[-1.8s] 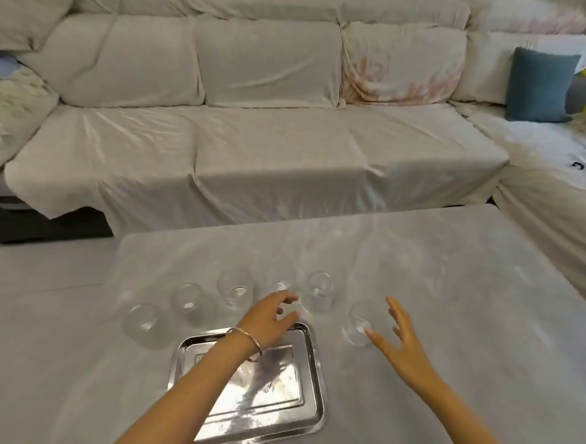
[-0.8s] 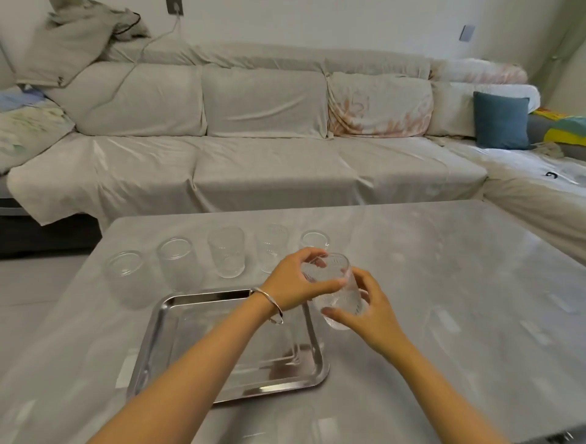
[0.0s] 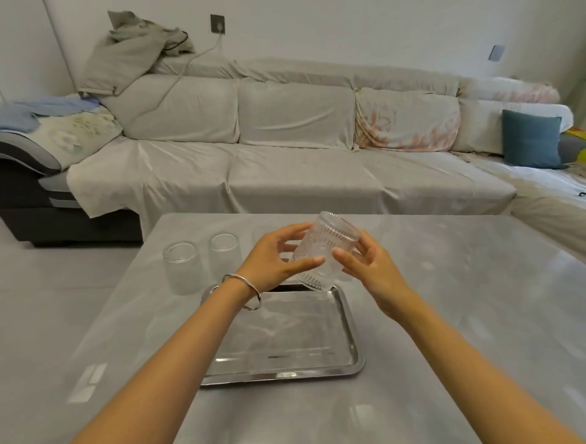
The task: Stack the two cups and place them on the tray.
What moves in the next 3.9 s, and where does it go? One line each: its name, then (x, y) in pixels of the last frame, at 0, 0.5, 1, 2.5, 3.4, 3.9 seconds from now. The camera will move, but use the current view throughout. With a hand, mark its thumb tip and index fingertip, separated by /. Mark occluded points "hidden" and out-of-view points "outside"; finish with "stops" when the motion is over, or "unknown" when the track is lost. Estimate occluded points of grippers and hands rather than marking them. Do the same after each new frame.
clear ribbed glass cup: (325, 250) (324, 289) stops
clear ribbed glass cup: (349, 249) (349, 249) (349, 249) (360, 216) (329, 325) (331, 328)
left hand: (323, 260)/(318, 220) (323, 288)/(319, 268) (321, 286)/(318, 267) (366, 215)/(359, 189) (341, 326)/(329, 288) (343, 330)/(328, 296)
right hand: (331, 252)/(334, 222) (324, 299)/(328, 264) (322, 296)/(328, 263) (368, 220)/(370, 193) (336, 332)/(337, 294) (337, 337)/(339, 300)

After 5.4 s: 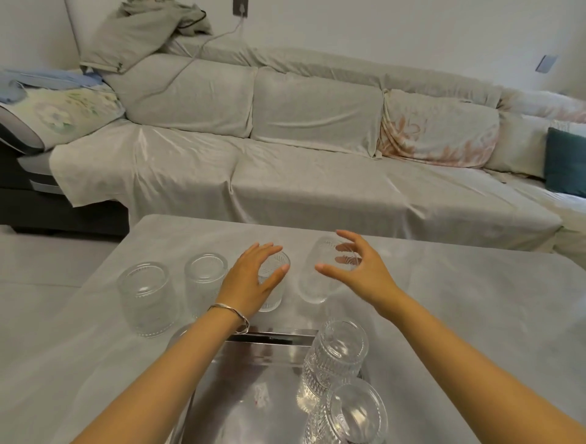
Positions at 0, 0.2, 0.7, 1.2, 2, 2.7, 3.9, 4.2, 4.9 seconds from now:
clear ribbed glass cup: (325, 270) (324, 244) (269, 274) (264, 352) (278, 359) stops
clear ribbed glass cup: (269, 281) (269, 281) (269, 281) (269, 281) (269, 281) (269, 281) (294, 314) (272, 407) (273, 439)
left hand: (287, 265)/(281, 244) (301, 259)/(295, 240) (246, 254)/(266, 234) (279, 353)/(266, 305) (294, 364)/(279, 318) (271, 276)/(256, 237) (262, 348)/(258, 286) (289, 443)/(283, 350) outside/(271, 389)
right hand: (315, 266)/(334, 230) (348, 232)/(349, 208) (288, 323)/(287, 277) (323, 317)/(309, 308) (312, 341)/(307, 312) (287, 268)/(292, 260) (335, 301)/(325, 260) (273, 415)/(289, 306) (315, 406)/(306, 364)

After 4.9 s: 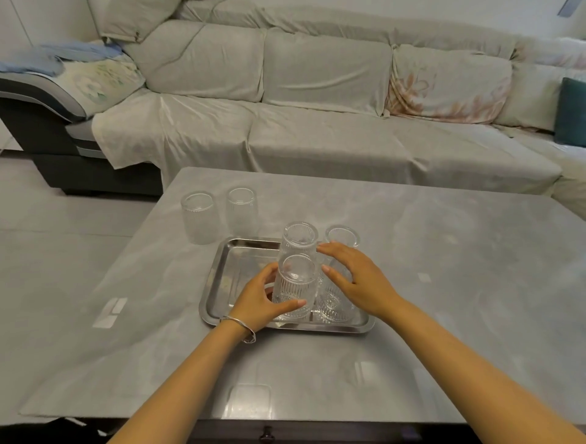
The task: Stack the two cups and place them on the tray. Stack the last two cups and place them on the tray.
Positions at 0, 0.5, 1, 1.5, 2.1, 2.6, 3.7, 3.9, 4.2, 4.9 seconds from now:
clear ribbed glass cup: (242, 211) (242, 211) (242, 211) (238, 207) (240, 205) (243, 210) (256, 246) (256, 246) (253, 241) (253, 241)
left hand: (307, 302)/(293, 262) (308, 302)/(292, 263) (237, 228)/(229, 204) (213, 199)/(201, 180) (214, 195)/(202, 179) (252, 223)/(242, 190) (268, 259)/(251, 228) (267, 258)/(251, 227) (219, 227)/(207, 201) (198, 212)/(194, 195)
right hand: (322, 266)/(316, 246) (321, 267)/(313, 249) (291, 213)/(286, 197) (229, 197)/(236, 177) (229, 204)/(238, 179) (239, 205)/(247, 170) (282, 239)/(279, 221) (281, 239)/(278, 221) (258, 220)/(254, 204) (200, 201)/(207, 204)

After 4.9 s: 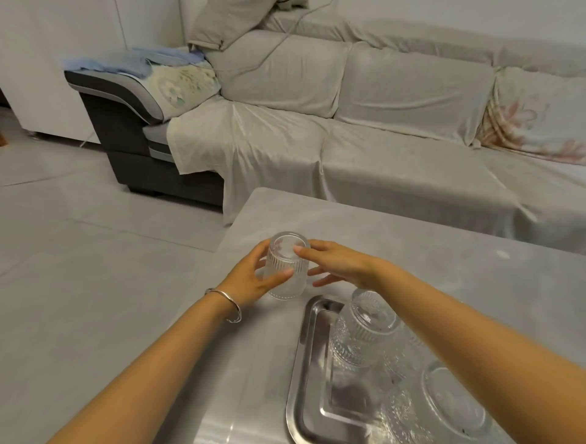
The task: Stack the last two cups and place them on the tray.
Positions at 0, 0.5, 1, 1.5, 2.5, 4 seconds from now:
clear ribbed glass cup: (287, 265) (293, 254) (374, 357) (374, 404) stops
left hand: (292, 266)/(285, 238) (299, 263)/(285, 220) (404, 390)/(371, 301) (409, 436)/(374, 353) (429, 391)/(383, 295) (387, 433)/(404, 325)
right hand: (293, 248)/(293, 247) (301, 235)/(294, 218) (395, 331)/(369, 292) (402, 404)/(391, 342) (514, 396)/(519, 317) outside/(472, 349)

